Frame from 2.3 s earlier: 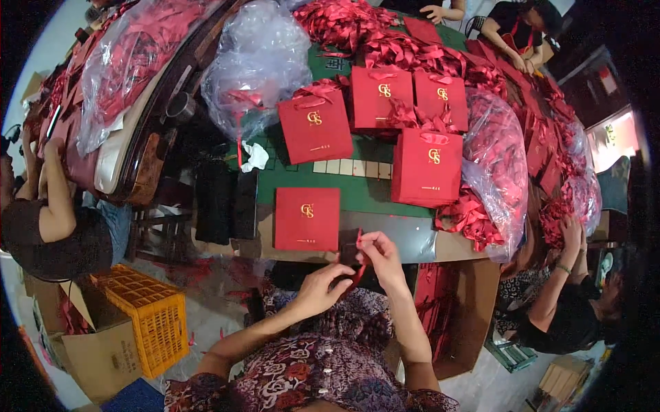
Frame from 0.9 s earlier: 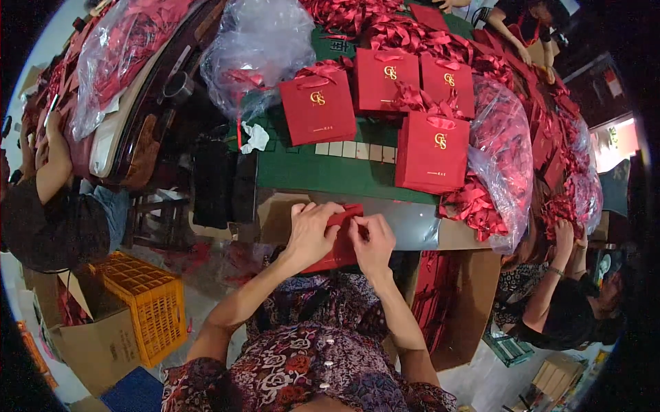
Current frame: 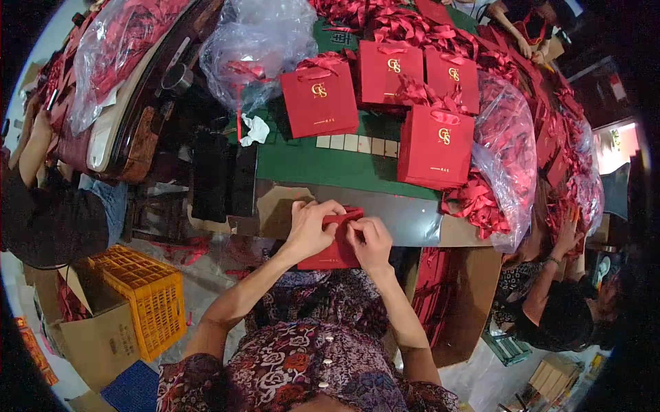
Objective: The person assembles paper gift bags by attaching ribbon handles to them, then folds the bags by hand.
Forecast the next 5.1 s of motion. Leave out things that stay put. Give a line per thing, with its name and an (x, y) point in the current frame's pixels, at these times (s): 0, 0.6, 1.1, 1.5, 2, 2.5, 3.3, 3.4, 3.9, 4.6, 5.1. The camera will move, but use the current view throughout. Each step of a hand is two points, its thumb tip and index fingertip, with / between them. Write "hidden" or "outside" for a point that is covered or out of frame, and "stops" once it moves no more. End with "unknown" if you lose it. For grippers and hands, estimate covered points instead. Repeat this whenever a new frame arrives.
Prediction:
red paper gift bag with gold logo: (332, 240) (329, 245) (322, 237) (330, 239) (329, 231) (332, 214) (332, 214) (332, 214) (336, 219) (342, 229) (343, 230)
red satin ribbon handle: (354, 228) (348, 224) (349, 240) (352, 235) (351, 227) (362, 211) (359, 221) (376, 214) (378, 210) (381, 214) (381, 221)
left hand: (333, 226)/(339, 213) (339, 230)/(338, 219) (344, 234)/(348, 232) (345, 238)/(348, 231) (341, 221)/(337, 214) (354, 218)/(349, 204) (324, 237)/(326, 230) (329, 234)/(327, 221) (310, 227)/(303, 211) (323, 212)/(323, 196) (325, 212)/(325, 201)
right hand: (350, 227)/(355, 226) (354, 227)/(358, 218) (359, 230)/(356, 222) (356, 230)/(353, 228) (372, 227)/(371, 220) (366, 219)/(369, 221) (362, 232)/(368, 218) (342, 241)/(345, 227) (342, 229)/(344, 222) (341, 213)/(347, 211) (337, 216)/(345, 216)

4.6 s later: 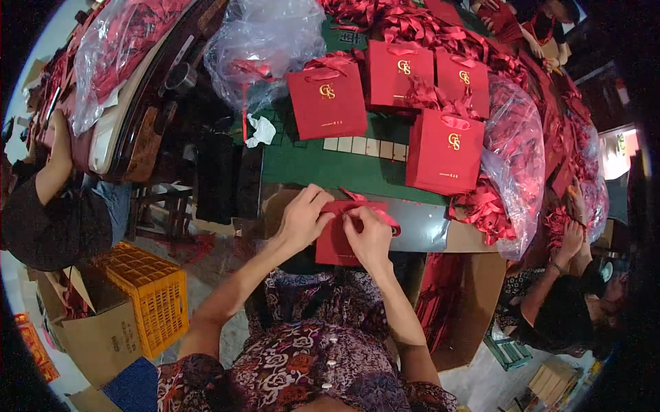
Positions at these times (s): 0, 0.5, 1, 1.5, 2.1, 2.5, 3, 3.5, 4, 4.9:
red paper gift bag with gold logo: (348, 233) (349, 234) (351, 237) (355, 239) (348, 243) (350, 247) (348, 254) stops
red satin ribbon handle: (388, 218) (388, 226) (387, 225) (393, 229) (366, 256) (364, 252) (357, 242) (363, 246) (366, 251) (405, 222)
left hand: (329, 215)/(329, 199) (331, 215)/(331, 205) (329, 216)/(330, 207) (338, 220)/(339, 211) (340, 231)/(343, 228) (342, 226)/(339, 218) (338, 225)/(335, 216) (345, 211)/(340, 209) (355, 230)/(354, 217) (336, 267)/(341, 254)
right hand: (347, 217)/(354, 215) (343, 220)/(351, 220) (344, 221)/(351, 221) (348, 223)/(354, 217) (355, 221)/(355, 219) (356, 196)/(361, 198) (351, 212)/(355, 209) (359, 206)/(361, 198) (366, 217)/(365, 215) (421, 200)/(416, 199)

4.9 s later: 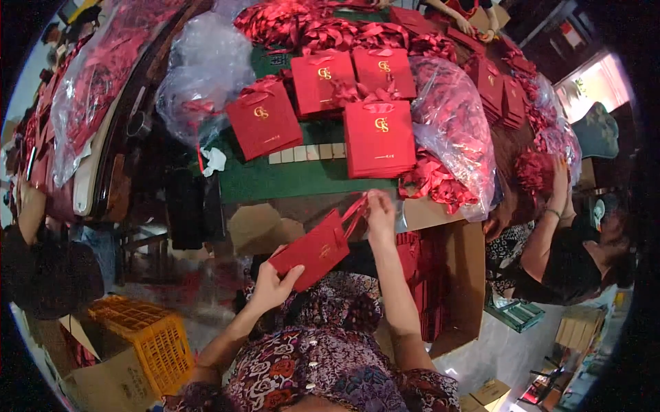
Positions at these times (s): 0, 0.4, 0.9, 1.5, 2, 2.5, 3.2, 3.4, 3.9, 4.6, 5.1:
red paper gift bag with gold logo: (311, 253) (272, 222) (298, 231) (299, 236) (304, 239) (303, 239) (302, 237) (302, 232) (304, 230) (298, 236) (305, 232)
red satin ribbon handle: (356, 211) (291, 180) (288, 180) (288, 182) (295, 190) (295, 190) (295, 190) (301, 195) (300, 194) (292, 192) (289, 189)
red satin ribbon handle: hidden hidden (401, 190) (398, 205) (380, 222) (378, 216) (383, 212) (388, 210) (361, 217) (342, 214) (320, 213)
left hand: (300, 266)/(302, 254) (267, 241)/(267, 219) (315, 258)/(311, 236) (302, 225)/(300, 205) (308, 228)/(307, 212) (310, 224)/(316, 216) (310, 232)/(317, 222) (313, 231)/(322, 223) (319, 228)/(318, 220) (311, 223)/(306, 214) (299, 211)/(304, 205)
right hand: (371, 190)/(366, 191) (391, 195)/(396, 191) (398, 193)/(404, 189) (366, 226)/(369, 222) (324, 227)/(329, 226) (325, 226)/(333, 223) (328, 217)/(329, 215) (331, 220)/(330, 220) (335, 199)/(336, 202) (368, 199)/(355, 198) (322, 230)/(321, 231)

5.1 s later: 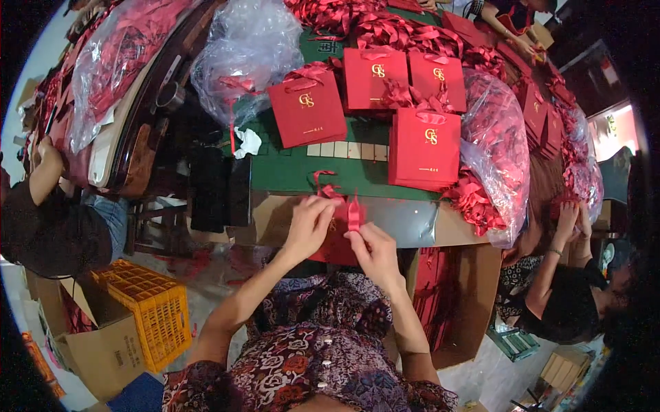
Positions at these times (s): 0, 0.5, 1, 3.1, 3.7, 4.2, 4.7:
red paper gift bag with gold logo: (336, 233) (329, 229) (329, 229) (329, 238) (331, 242) (331, 250) (332, 251)
red satin ribbon handle: (355, 216) (344, 233) (334, 225) (327, 220) (329, 243) (334, 252) (335, 251)
left hand: (333, 210)/(338, 203) (330, 229)/(334, 220) (323, 232)/(317, 218) (313, 219)/(317, 213) (316, 224)/(321, 221) (317, 222)/(316, 217) (333, 212)/(324, 204)
right hand: (354, 234)/(353, 234) (334, 255)/(342, 251) (337, 228)/(340, 223) (325, 221)/(332, 215) (331, 217)/(331, 216) (346, 203)/(350, 202) (350, 215)/(355, 210)

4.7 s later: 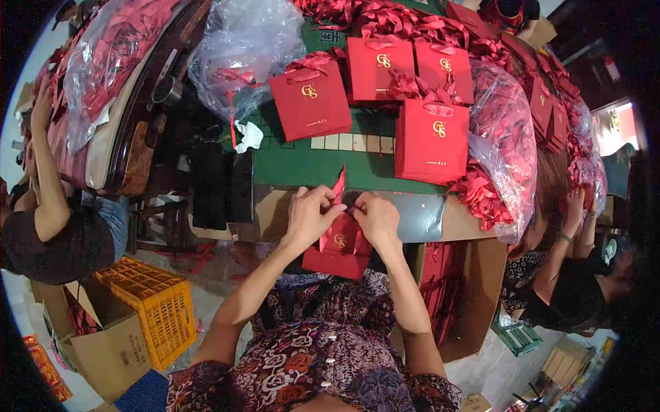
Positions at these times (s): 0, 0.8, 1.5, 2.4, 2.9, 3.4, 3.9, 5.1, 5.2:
red paper gift bag with gold logo: (338, 246) (342, 240) (325, 246) (310, 236) (350, 162) (359, 173) (361, 167) (363, 146) (363, 146)
red satin ribbon handle: (339, 186) (344, 188) (370, 209) (357, 189) (370, 117) (365, 128) (359, 123) hidden hidden
red satin ribbon handle: (341, 246) (344, 244) (366, 207) (332, 186) (355, 125) (358, 137) (357, 129) hidden hidden
left hand: (340, 207)/(330, 198) (343, 209)/(335, 196) (317, 251)/(314, 237) (296, 243)/(290, 219) (342, 171)/(335, 157) (327, 181)/(329, 173) (286, 129)/(297, 133) (278, 132)/(282, 130) (277, 136)/(281, 131)
right hand: (356, 209)/(362, 204) (360, 198)/(358, 195) (392, 191)/(386, 190) (389, 181)/(385, 172) (373, 211)/(380, 202) (371, 208)/(367, 187) (374, 204)/(368, 179) (416, 214)/(421, 214) (426, 216)/(432, 217)

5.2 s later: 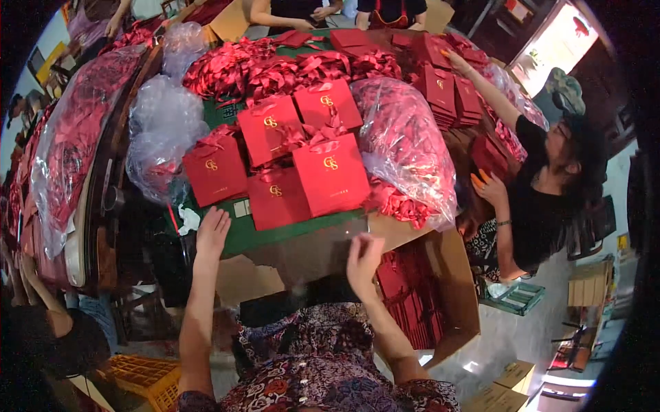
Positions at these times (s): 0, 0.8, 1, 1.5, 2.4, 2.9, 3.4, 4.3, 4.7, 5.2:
translucent white plastic bag: (424, 358) (424, 358) (424, 358) (400, 349) (401, 345) (401, 350) stops
left hand: (211, 213)/(215, 207) (270, 258)/(270, 250) (284, 266)/(285, 259) (314, 290)/(317, 286) (311, 302)/(313, 298) (323, 310)/(324, 306) (331, 319)/(335, 316) (320, 322)/(322, 318) (315, 319)/(319, 315) (312, 318)/(314, 314)
right hand: (357, 239)/(362, 239) (362, 244)/(366, 236) (384, 271)/(386, 266) (385, 329)/(404, 328) (398, 324)/(405, 319) (376, 330)/(379, 323) (385, 347)/(385, 349) (382, 338)/(392, 336) (371, 329)/(397, 300) (368, 328)/(386, 298)

